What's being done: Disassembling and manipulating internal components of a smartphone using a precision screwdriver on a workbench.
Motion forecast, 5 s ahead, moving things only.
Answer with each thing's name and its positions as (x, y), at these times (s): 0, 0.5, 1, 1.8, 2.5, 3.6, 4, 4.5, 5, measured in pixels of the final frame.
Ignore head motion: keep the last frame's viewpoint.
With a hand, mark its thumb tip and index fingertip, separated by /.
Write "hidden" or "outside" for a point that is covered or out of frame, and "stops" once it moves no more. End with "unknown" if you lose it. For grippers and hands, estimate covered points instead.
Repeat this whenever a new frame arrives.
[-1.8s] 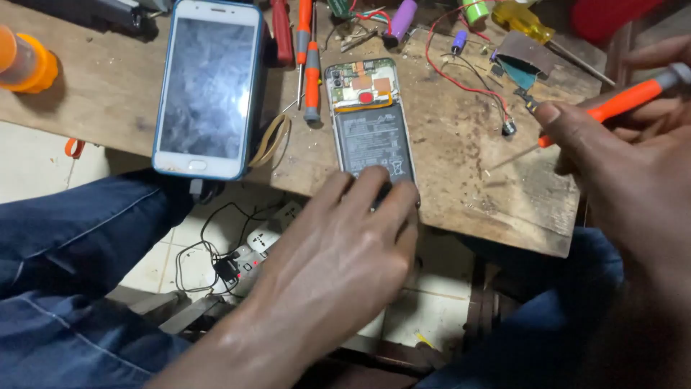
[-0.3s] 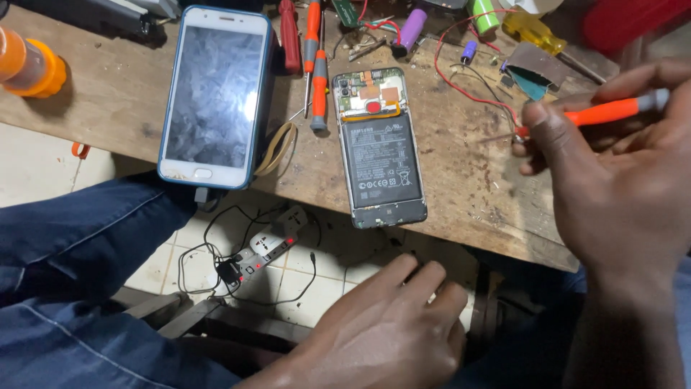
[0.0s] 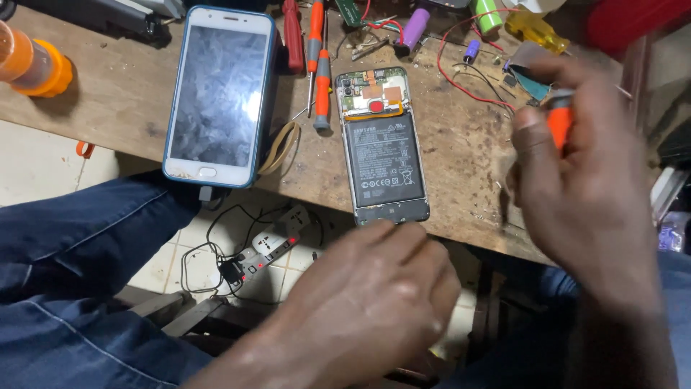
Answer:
orange and grey precision screwdriver: (558, 123) (489, 151) (511, 161) (480, 178) (485, 211) hidden hidden hidden (443, 214)
left hand: (439, 285)/(428, 289) (369, 177)/(343, 188) (308, 177)/(293, 199) (399, 201)/(412, 193) (399, 205)/(408, 212) (364, 221)/(349, 207) (353, 219)/(349, 207) (339, 226)/(351, 206) (337, 226)/(351, 206)
right hand: (523, 113)/(526, 65) (471, 142)/(474, 144) (485, 156)/(483, 154) (430, 180)/(432, 170) (422, 208)/(423, 195) (407, 214)/(419, 218) (403, 221)/(420, 213) (402, 216)/(399, 207) (403, 214)/(399, 206)

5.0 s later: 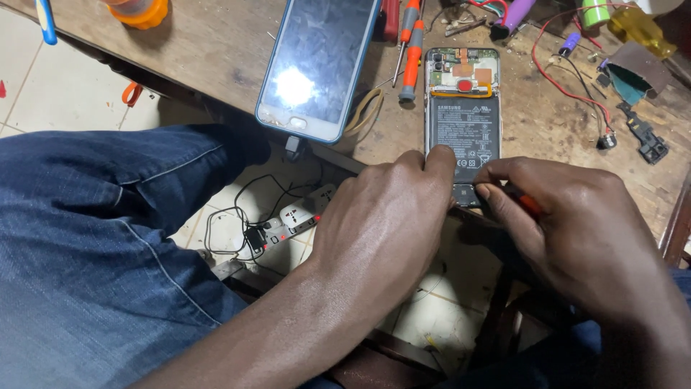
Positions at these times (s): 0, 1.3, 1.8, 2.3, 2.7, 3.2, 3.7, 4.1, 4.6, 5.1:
orange and grey precision screwdriver: (528, 203) (634, 145) (607, 154) (609, 154) (612, 156) (604, 160) (608, 161) (607, 159) stops
left hand: (413, 199)/(430, 182) (465, 199)/(460, 197) (467, 196)/(474, 188) (468, 197)/(475, 184) (467, 199)/(467, 184) stops
right hand: (484, 198)/(478, 190) (575, 136)/(663, 112) (546, 157)/(628, 122) (545, 153)/(632, 125) (548, 156)/(633, 122) (535, 165)/(621, 126) (537, 164)/(625, 122) (538, 158)/(623, 126) (537, 159)/(620, 126) (533, 163)/(618, 127)

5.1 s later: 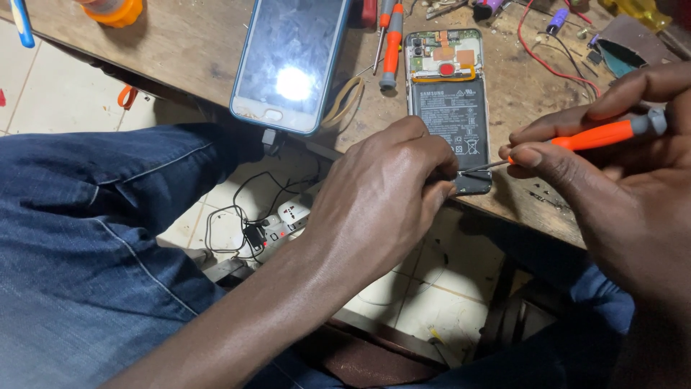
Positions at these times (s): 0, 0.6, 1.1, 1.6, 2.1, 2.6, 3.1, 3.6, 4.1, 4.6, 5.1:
orange and grey precision screwdriver: (585, 139) (565, 153) (549, 155) (548, 152) (551, 145) (537, 152) (533, 155) (520, 162) (524, 163) (522, 164) outside
left hand: (452, 188)/(447, 175) (452, 188)/(446, 171) (449, 188)/(441, 175) (444, 184)/(439, 171) (439, 186)/(420, 165) (441, 189)/(424, 163) (441, 187)/(430, 155) (442, 187)/(427, 161) (444, 190)/(430, 161) (442, 187)/(428, 164) (413, 229)/(408, 191)
right hand: (515, 145)/(602, 103) (496, 155)/(573, 122) (508, 168)/(526, 125) (475, 143)/(525, 117) (470, 141)/(536, 141) (474, 130)/(537, 155) (465, 147)/(532, 149) (474, 168)/(503, 153) (464, 167)/(512, 164) (503, 180)/(507, 171) (678, 89)/outside

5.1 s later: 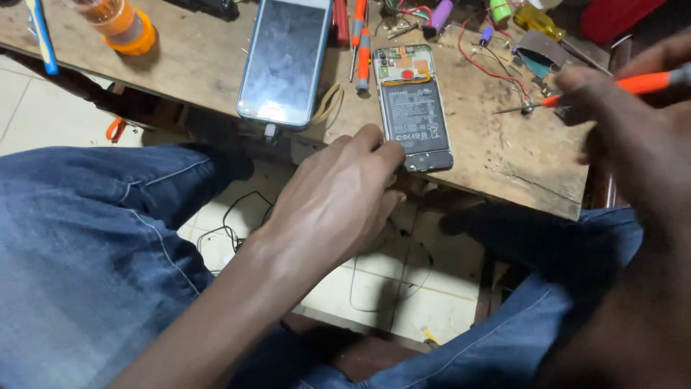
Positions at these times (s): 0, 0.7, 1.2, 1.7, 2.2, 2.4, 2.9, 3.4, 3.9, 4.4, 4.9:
orange and grey precision screwdriver: (621, 88) (610, 112) (582, 114) (595, 113) (591, 114) (587, 113) (585, 112) (563, 132) (525, 153) (508, 141) (437, 146)
left hand: (393, 199)/(386, 167) (419, 327)/(414, 295) (409, 289)/(405, 285) (405, 283)/(406, 281) (406, 284)/(405, 283) (405, 285)/(405, 282) (412, 290)/(414, 284) (415, 291)/(419, 290) (412, 290)/(417, 285) (427, 255)/(406, 247) (408, 183)/(412, 194)
right hand: (565, 73)/(615, 79) (579, 94)/(604, 104) (541, 100)/(568, 111) (555, 96)/(585, 107) (551, 100)/(581, 110) (544, 101)/(573, 111) (545, 99)/(576, 109) (523, 135)/(523, 147) (496, 167)/(518, 193) (477, 154)/(487, 181) (419, 157)/(448, 168)

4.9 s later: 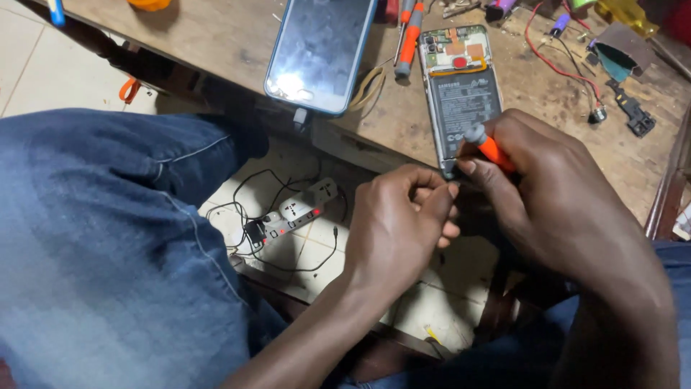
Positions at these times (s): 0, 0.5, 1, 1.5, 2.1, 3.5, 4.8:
orange and grey precision screwdriver: (492, 151) (516, 157) (531, 147) (535, 149) (499, 162) (510, 151) (512, 163)
left hand: (449, 189)/(453, 202) (471, 179)/(471, 171) (470, 167)/(477, 155) (468, 171)/(470, 163) (434, 182)/(440, 170) (439, 177)/(449, 169) (448, 182)/(450, 161)
right hand: (468, 162)/(501, 179) (479, 168)/(472, 178) (484, 165)/(493, 180) (481, 165)/(483, 174) (477, 174)/(508, 188) (468, 165)/(469, 179) (485, 184)/(485, 180)

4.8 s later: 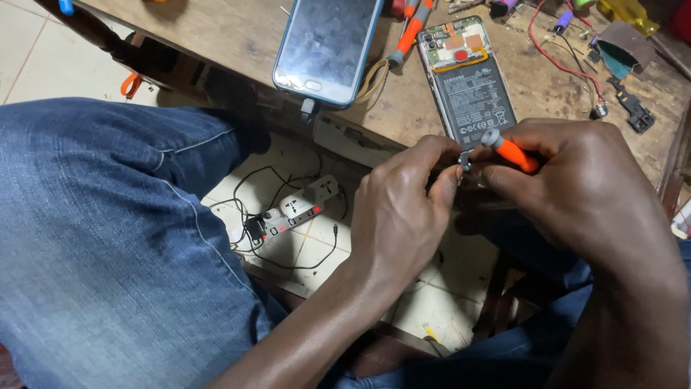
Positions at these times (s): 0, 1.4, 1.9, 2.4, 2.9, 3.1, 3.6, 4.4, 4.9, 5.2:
orange and grey precision screwdriver: (515, 156) (558, 119) (556, 125) (551, 135) (549, 149) (551, 152) (550, 125) (554, 101) (547, 131) (552, 138)
right hand: (488, 176)/(488, 173) (513, 124)/(528, 112) (510, 129)/(520, 120) (505, 141)/(512, 131) (512, 150)/(510, 139) (514, 153)/(513, 142) (505, 128)/(533, 116) (506, 101)/(550, 108) (492, 141)/(535, 77) (499, 154)/(537, 105)

